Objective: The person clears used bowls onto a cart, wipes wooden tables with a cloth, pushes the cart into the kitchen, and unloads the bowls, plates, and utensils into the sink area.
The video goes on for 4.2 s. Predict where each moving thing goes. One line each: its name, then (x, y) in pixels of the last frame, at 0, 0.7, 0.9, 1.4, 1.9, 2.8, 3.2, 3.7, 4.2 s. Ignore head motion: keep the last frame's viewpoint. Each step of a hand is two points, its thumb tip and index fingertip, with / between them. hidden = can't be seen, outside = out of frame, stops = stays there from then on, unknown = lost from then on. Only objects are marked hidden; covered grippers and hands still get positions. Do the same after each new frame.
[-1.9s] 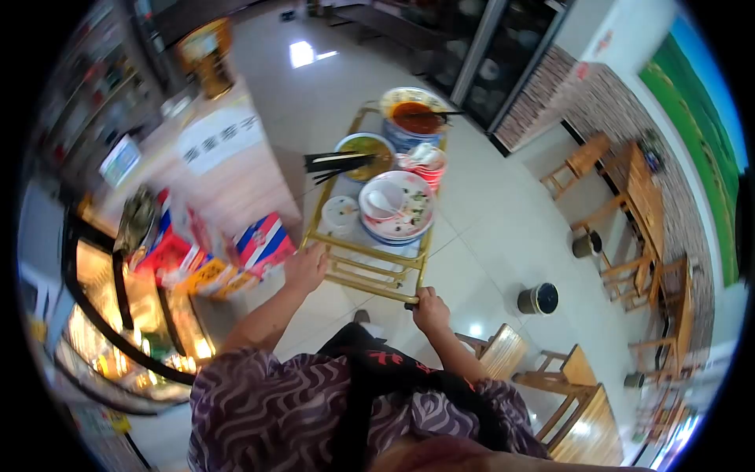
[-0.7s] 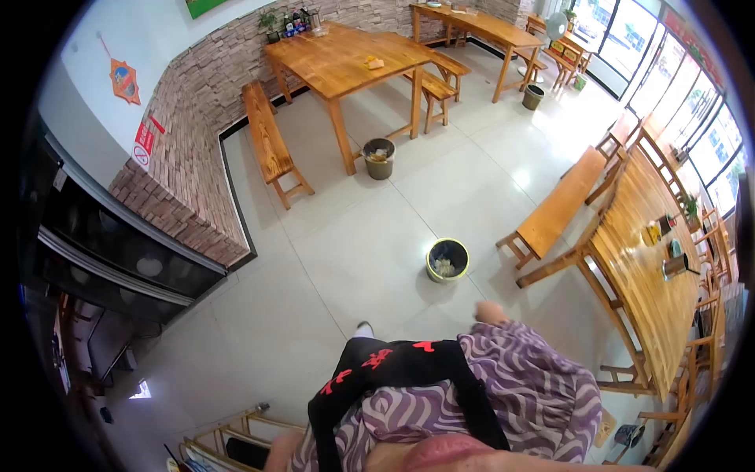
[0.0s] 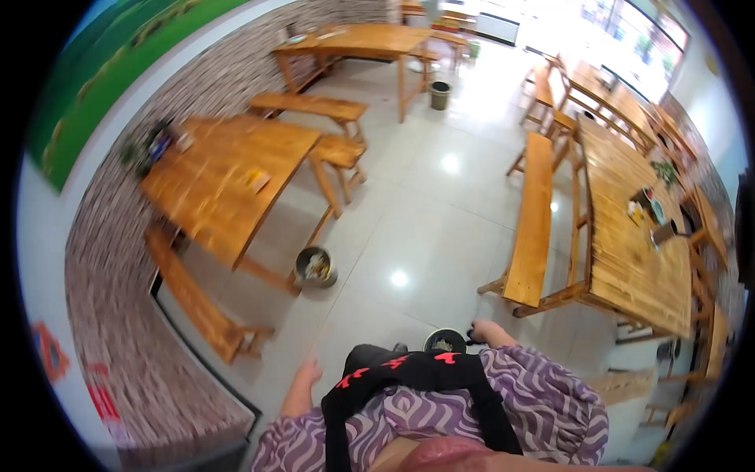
purple cleaning cloth: (472, 336) (477, 127) (486, 88) (495, 39) hidden hidden (478, 7) (482, 4) hidden
left hand: (319, 369)/(315, 361) (398, 70)/(396, 72) (426, 52)/(425, 53) (440, 41)/(437, 43) (473, 8)/(472, 8) (449, 5)/(447, 5) (446, 7)/(445, 7) (464, 9)/(464, 10) (492, 9)/(493, 10)
right hand: (471, 336)/(472, 329) (474, 126)/(476, 130) (493, 108)/(496, 113) (496, 38)/(497, 40) (500, 27)/(500, 30) (483, 9)/(485, 10) (477, 6)/(479, 8) (482, 3)/(483, 5) (491, 13)/(491, 15)

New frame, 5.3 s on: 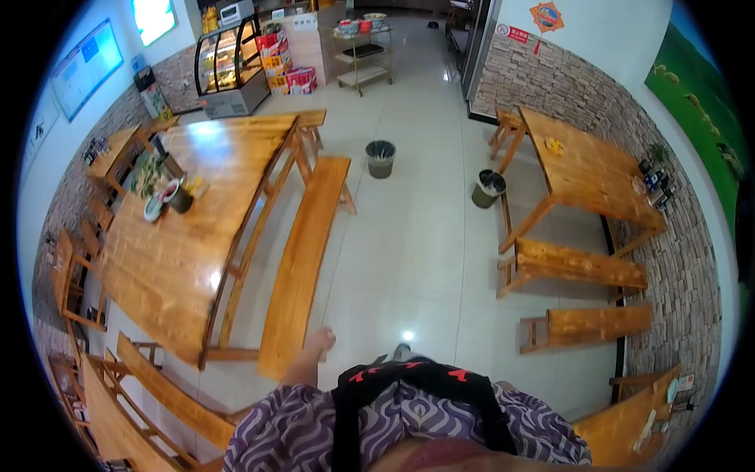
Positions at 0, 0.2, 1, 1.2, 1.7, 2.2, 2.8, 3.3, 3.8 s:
gold-framed serving cart: (362, 53) (362, 53) (362, 53) (362, 53) (362, 53) (362, 53) (362, 53) outside (348, 0)
purple cleaning cloth: hidden (486, 287) (452, 95) (445, 73) (433, 38) (387, 14) (342, 2) stops
left hand: (332, 336)/(330, 331) (334, 313)/(330, 311) (413, 87)/(411, 90) (405, 91)/(402, 94) (387, 65)/(384, 67) (362, 37)/(359, 40) (316, 31)/(313, 33) (321, 4)/(322, 4) (331, 5)/(332, 5)
right hand: (487, 392)/(491, 390) (484, 290)/(489, 292) (488, 103)/(490, 106) (482, 77)/(484, 80) (430, 37)/(431, 39) (384, 11)/(384, 13) outside/(342, 1) stops

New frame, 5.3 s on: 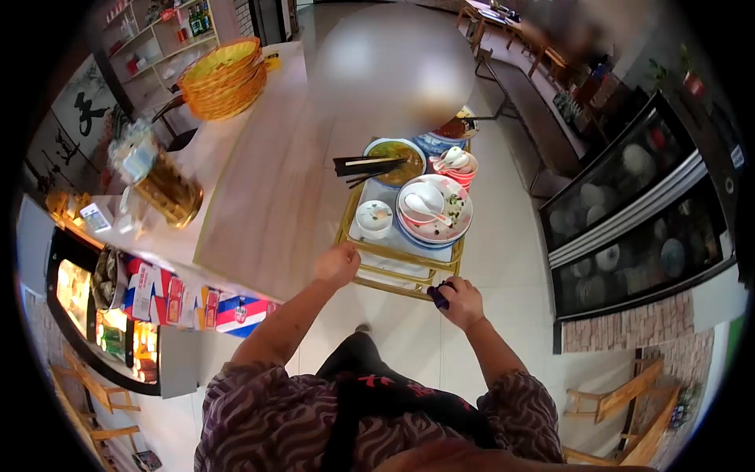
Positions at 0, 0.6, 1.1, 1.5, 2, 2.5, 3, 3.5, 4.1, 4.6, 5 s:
gold-framed serving cart: (407, 218) (417, 139) (412, 84) (402, 59) (389, 35) (377, 17) (371, 7) outside outside outside outside
purple cleaning cloth: (440, 294) (450, 198) (437, 130) (427, 94) (407, 56) (393, 34) (388, 19) (377, 8) outside outside outside
left hand: (355, 255)/(354, 249) (372, 181)/(369, 178) (371, 118)/(367, 117) (374, 84)/(371, 85) (361, 55)/(359, 57) (354, 32)/(353, 33) (355, 18)/(354, 19) (349, 10)/(348, 12) outside/(343, 2) outside outside
right hand: (439, 300)/(441, 294) (449, 200)/(454, 198) (438, 130)/(442, 128) (428, 93)/(431, 92) (407, 57)/(409, 56) (394, 35)/(394, 34) (389, 20)/(389, 18) (377, 8)/(378, 7) outside outside outside

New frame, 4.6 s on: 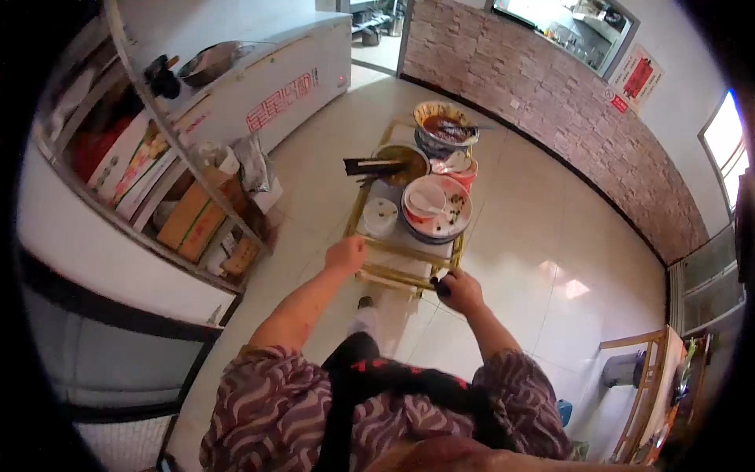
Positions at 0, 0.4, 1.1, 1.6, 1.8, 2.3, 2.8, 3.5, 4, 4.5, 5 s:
gold-framed serving cart: (413, 203) (411, 130) (405, 67) (396, 45) (391, 39) (386, 31) (384, 23) (404, 11) (412, 8) stops
purple cleaning cloth: (440, 287) (446, 202) (436, 112) (428, 81) (420, 70) (414, 56) (410, 48) (426, 33) (427, 25) (422, 22) (424, 19)
left hand: (362, 248)/(360, 248) (375, 177)/(373, 179) (381, 99)/(377, 103) (381, 72)/(379, 73) (377, 64)/(374, 64) (374, 50)/(372, 52) (373, 44)/(371, 44) (391, 25)/(390, 25) (397, 15)/(396, 16) stops
right hand: (442, 291)/(446, 284) (446, 205)/(447, 199) (439, 114)/(439, 110) (430, 83)/(430, 78) (422, 72)/(421, 68) (416, 59)/(413, 55) (411, 49)/(411, 47) (427, 34)/(427, 32) (427, 26)/(428, 25) (423, 23)/(423, 22) (424, 19)/(425, 19)

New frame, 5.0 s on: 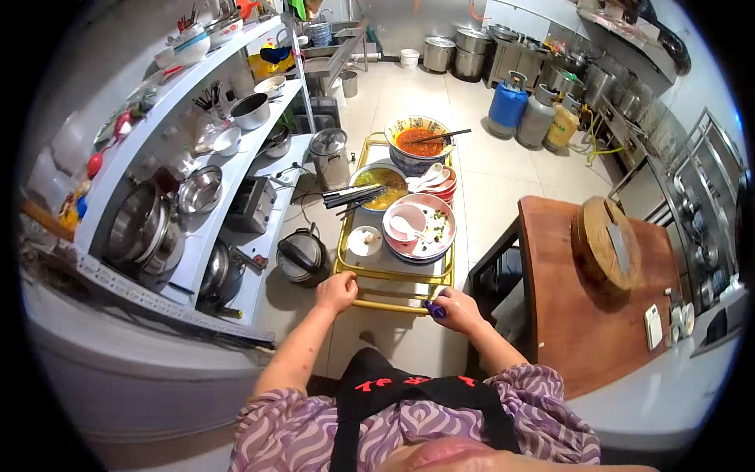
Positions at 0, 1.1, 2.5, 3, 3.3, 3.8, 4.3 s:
gold-framed serving cart: (398, 227) (405, 114) (403, 74) (386, 79) (401, 53) (419, 62) (419, 62)
purple cleaning cloth: (435, 309) (449, 150) (451, 79) (436, 75) (435, 56) (437, 46) (425, 40)
rectangular metal tray: hidden (353, 30) (353, 30) (353, 30) (353, 30) (353, 30) (345, 43)
left hand: (353, 283)/(353, 276) (390, 148)/(387, 153) (427, 91)/(426, 101) (413, 98)/(410, 105) (404, 94)/(398, 98) (411, 48)/(408, 50) (349, 56)/(355, 56)
right hand: (436, 313)/(439, 306) (451, 152)/(451, 147) (454, 79)/(450, 78) (442, 77)/(435, 74) (439, 57)/(435, 56) (439, 47)/(435, 47) (425, 40)/(424, 41)

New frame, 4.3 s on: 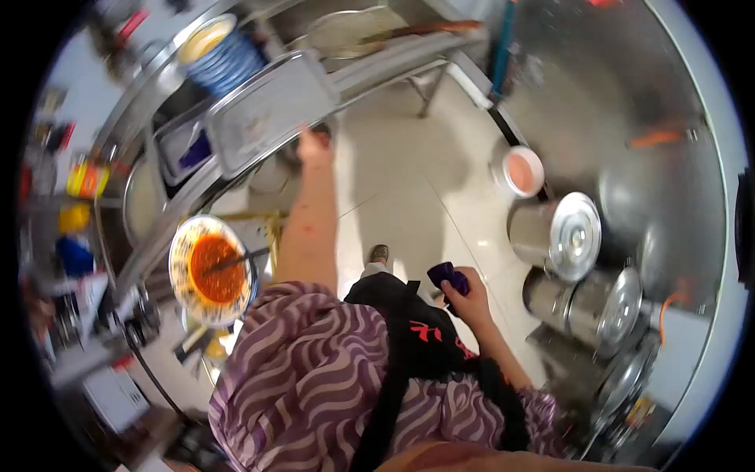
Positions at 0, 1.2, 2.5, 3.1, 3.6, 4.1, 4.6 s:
purple cleaning cloth: (448, 281) (561, 318) (437, 330) (365, 331) (397, 314) (396, 301) (369, 338)
rectangular metal tray: (271, 112) (625, 267) hidden hidden hidden hidden hidden
clear plastic bag with food: hidden hidden (289, 98) (289, 98) (312, 93) (318, 87) (234, 95)
left hand: (298, 125)/(311, 131) (593, 240)/(591, 237) (425, 356)/(420, 317) (346, 343)/(350, 326) (388, 331)/(383, 316) (387, 321)/(383, 308) (355, 349)/(358, 333)
right hand: (440, 285)/(447, 275) (563, 315)/(557, 318) (450, 338)/(421, 337) (334, 153)/(316, 142) (323, 81)/(304, 59) (342, 77)/(345, 67) (232, 37)/(230, 45)

